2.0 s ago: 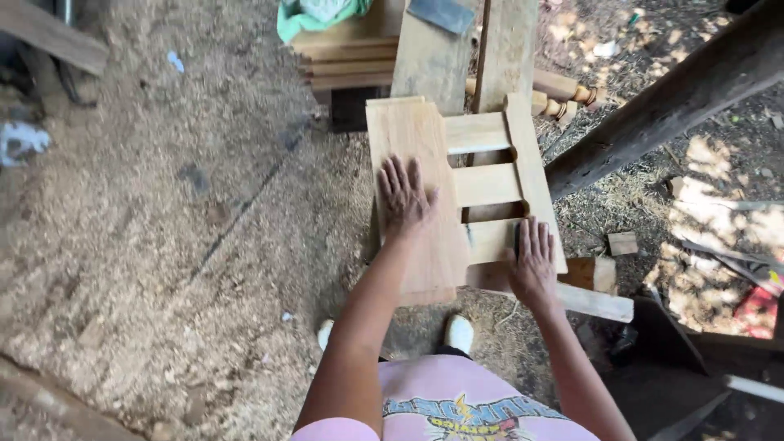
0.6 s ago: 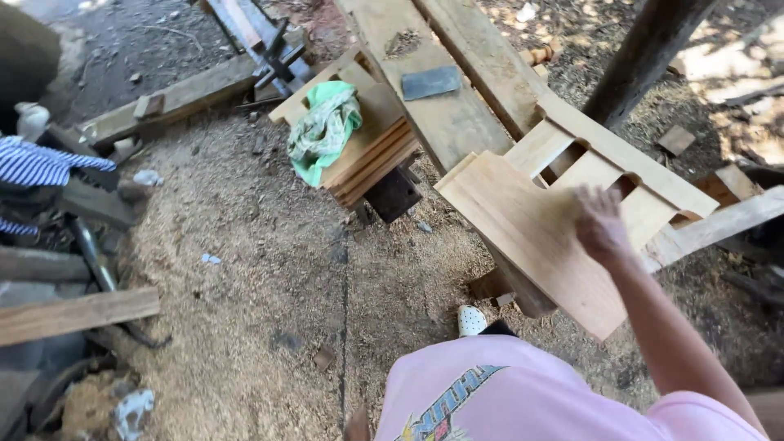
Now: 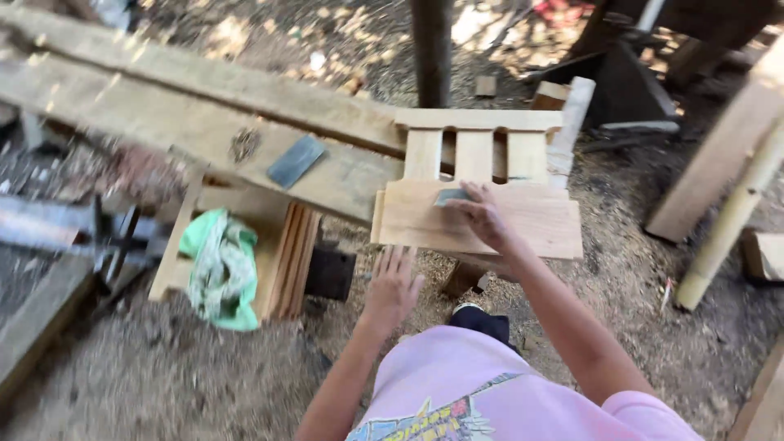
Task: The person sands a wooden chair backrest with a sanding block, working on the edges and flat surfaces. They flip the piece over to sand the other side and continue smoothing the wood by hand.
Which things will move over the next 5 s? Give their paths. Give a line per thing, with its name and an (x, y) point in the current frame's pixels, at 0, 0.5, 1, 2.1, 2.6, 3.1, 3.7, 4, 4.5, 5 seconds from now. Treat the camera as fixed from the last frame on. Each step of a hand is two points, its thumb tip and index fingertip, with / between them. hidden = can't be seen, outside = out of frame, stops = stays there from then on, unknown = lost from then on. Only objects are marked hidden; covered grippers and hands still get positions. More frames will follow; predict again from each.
slatted wooden chair backrest: (475, 187) (475, 187) (458, 184) (444, 190) (466, 218) (474, 222) stops
dark grey sanding block: (451, 196) (439, 207) (429, 193) (436, 212) (457, 206) (462, 218) (465, 211) (474, 167) (480, 164) (479, 161)
left hand: (419, 277)/(407, 246) (441, 237)/(446, 202) (428, 204)/(434, 188) (428, 225)/(441, 203) (467, 220)/(475, 199) (470, 231)/(475, 207) (480, 229)/(479, 211) (487, 182)/(491, 170) (486, 181)/(493, 166) (493, 178)/(495, 163)
right hand: (457, 213)/(444, 207) (448, 224)/(446, 211) (526, 204)/(554, 206) (536, 228)/(562, 216) (522, 208)/(557, 202) (530, 211)/(560, 209) (531, 212)/(562, 209) (533, 210)/(562, 210) (534, 210)/(558, 215) (532, 208)/(555, 214)

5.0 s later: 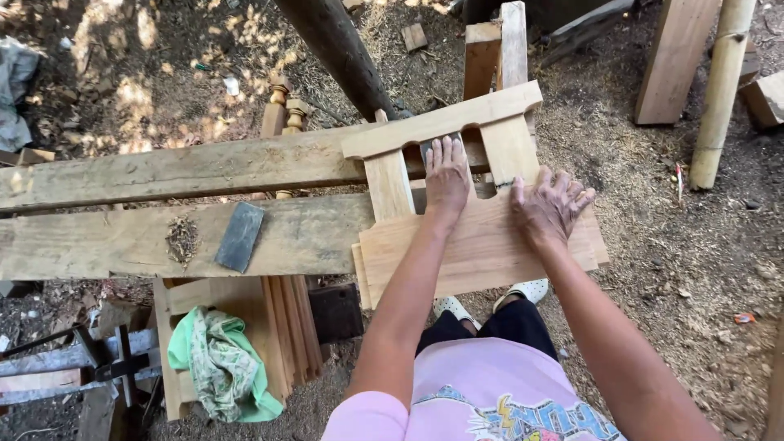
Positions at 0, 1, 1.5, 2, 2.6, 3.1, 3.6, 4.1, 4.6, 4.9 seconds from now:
dark grey sanding block: (441, 151) (437, 180) (432, 192) (433, 188) (433, 153) (441, 153) (446, 150) (451, 147) (450, 156) (444, 158)
left hand: (464, 164)/(459, 146) (450, 185)/(452, 165) (439, 197)/(445, 175) (444, 194)/(446, 174) (445, 161)/(450, 143) (453, 161)/(452, 143) (464, 160)/(464, 143) (465, 163)/(467, 146) (465, 172)/(464, 151) (457, 168)/(456, 150)

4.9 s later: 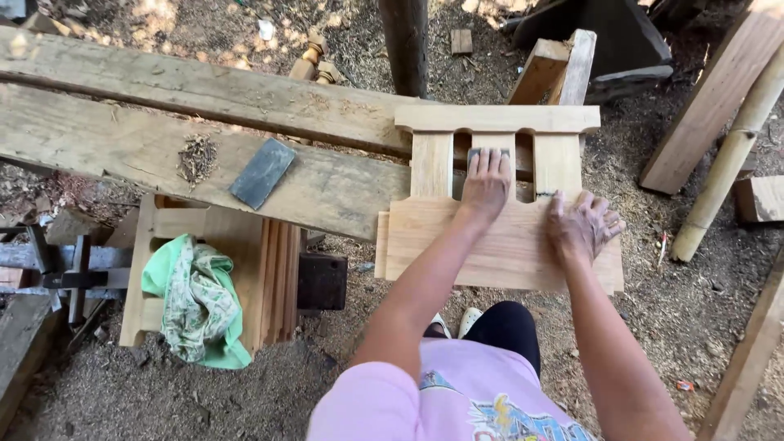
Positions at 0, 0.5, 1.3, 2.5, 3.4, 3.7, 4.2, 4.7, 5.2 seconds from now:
dark grey sanding block: (488, 159) (472, 152) (474, 192) (428, 183) (437, 184) (432, 190) (413, 195) (404, 178) (415, 154)
left hand: (499, 172)/(501, 155) (488, 163)/(487, 149) (486, 196)/(491, 182) (443, 187)/(443, 166) (455, 191)/(456, 172) (441, 193)/(452, 171) (419, 203)/(433, 180) (422, 183)/(421, 166) (423, 165)/(428, 146)
right hand: (561, 193)/(584, 199) (559, 197)/(582, 203) (562, 197)/(583, 205) (572, 198)/(582, 204) (573, 199)/(583, 205) (573, 200)/(585, 206) (574, 204)/(587, 210) (575, 204)/(591, 207) (587, 191)/(602, 194)

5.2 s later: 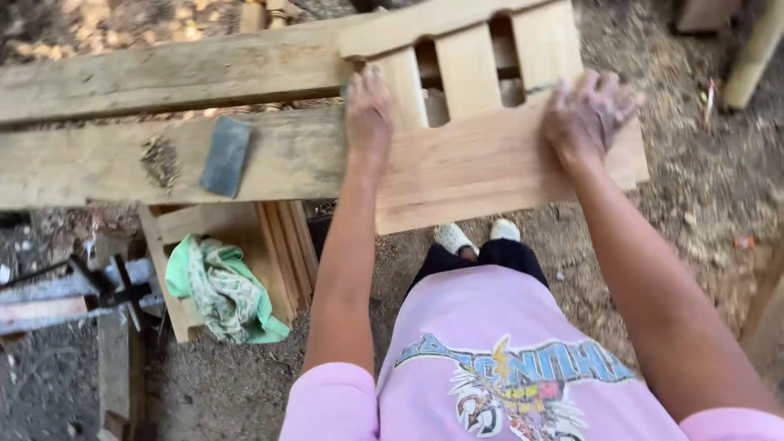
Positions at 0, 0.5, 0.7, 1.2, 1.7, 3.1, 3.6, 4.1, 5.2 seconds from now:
dark grey sanding block: (360, 83) (358, 76) (369, 135) (366, 130) (374, 102) (392, 80) (387, 64) (366, 75) (373, 124)
left hand: (372, 95)/(373, 70) (381, 84)/(375, 60) (384, 132)/(385, 108) (384, 124)/(384, 102) (385, 107)/(390, 82) (414, 84)/(416, 66) (399, 78)/(413, 52) (381, 89)/(386, 63) (389, 124)/(393, 101)
right hand: (565, 79)/(585, 78) (564, 82)/(585, 77) (558, 84)/(579, 81) stops

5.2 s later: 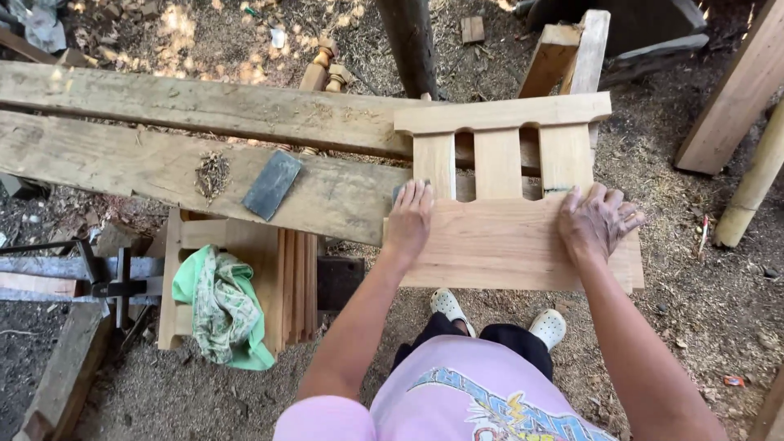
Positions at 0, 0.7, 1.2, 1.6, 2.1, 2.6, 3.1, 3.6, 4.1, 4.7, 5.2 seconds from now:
slatted wooden chair backrest: (506, 196) (501, 193) (497, 181) (499, 176) (501, 177) (510, 178) (511, 179) (508, 180) (505, 177) (502, 183) (491, 192)
dark grey sanding block: (408, 194) (424, 157) (557, 165) (558, 170) (562, 166) (557, 163) (544, 138) (529, 130) (533, 133) (540, 142) (541, 132)
left hand: (422, 197)/(429, 178) (444, 153)/(446, 142) (568, 178)/(583, 161) (570, 174)/(581, 151) (571, 180)/(588, 159) (561, 170)/(579, 152) (554, 145)/(559, 130) (541, 137)/(541, 123) (545, 144)/(548, 122) (552, 155)/(559, 138) (553, 148)/(560, 133)
right hand: (577, 196)/(593, 197) (582, 190)/(597, 183) (607, 198)/(613, 192) (605, 196)/(606, 189) (598, 194)/(602, 184) (603, 193)/(605, 184) (605, 190)/(606, 183) (609, 192)/(607, 185) (607, 192)/(607, 186) (611, 195)/(612, 189) (603, 203)/(605, 197)

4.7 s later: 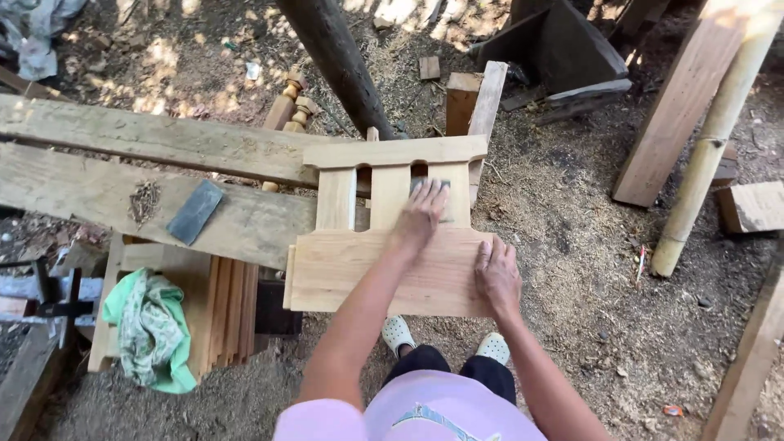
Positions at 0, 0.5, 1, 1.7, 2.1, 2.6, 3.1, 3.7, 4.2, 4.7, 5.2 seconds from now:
slatted wooden chair backrest: (392, 228) (390, 235) (390, 232) (391, 227) (393, 220) (391, 231) (412, 196) (436, 227) (434, 253) (381, 257) (378, 250)
dark grey sanding block: (428, 190) (426, 181) (429, 207) (439, 176) (449, 184) (443, 176) (397, 213) (335, 261) (351, 289) (306, 234) (202, 345)
left hand: (439, 202)/(446, 186) (437, 196)/(443, 182) (432, 213)/(444, 198) (449, 189)/(458, 175) (455, 194)/(465, 176) (449, 187)/(464, 167) (335, 253)/(332, 233) (309, 263)/(324, 248) (327, 285)/(341, 266) (281, 232)/(303, 217) (180, 351)/(194, 339)
right hand: (485, 242)/(495, 235) (483, 249)/(492, 242) (484, 243)/(493, 237) (481, 237)/(488, 230) (482, 233)/(488, 225) (481, 235)/(490, 224) (503, 211)/(504, 196) (513, 278)/(520, 266) (477, 319)/(504, 312) (322, 335)/(352, 312) (450, 354)/(433, 273)

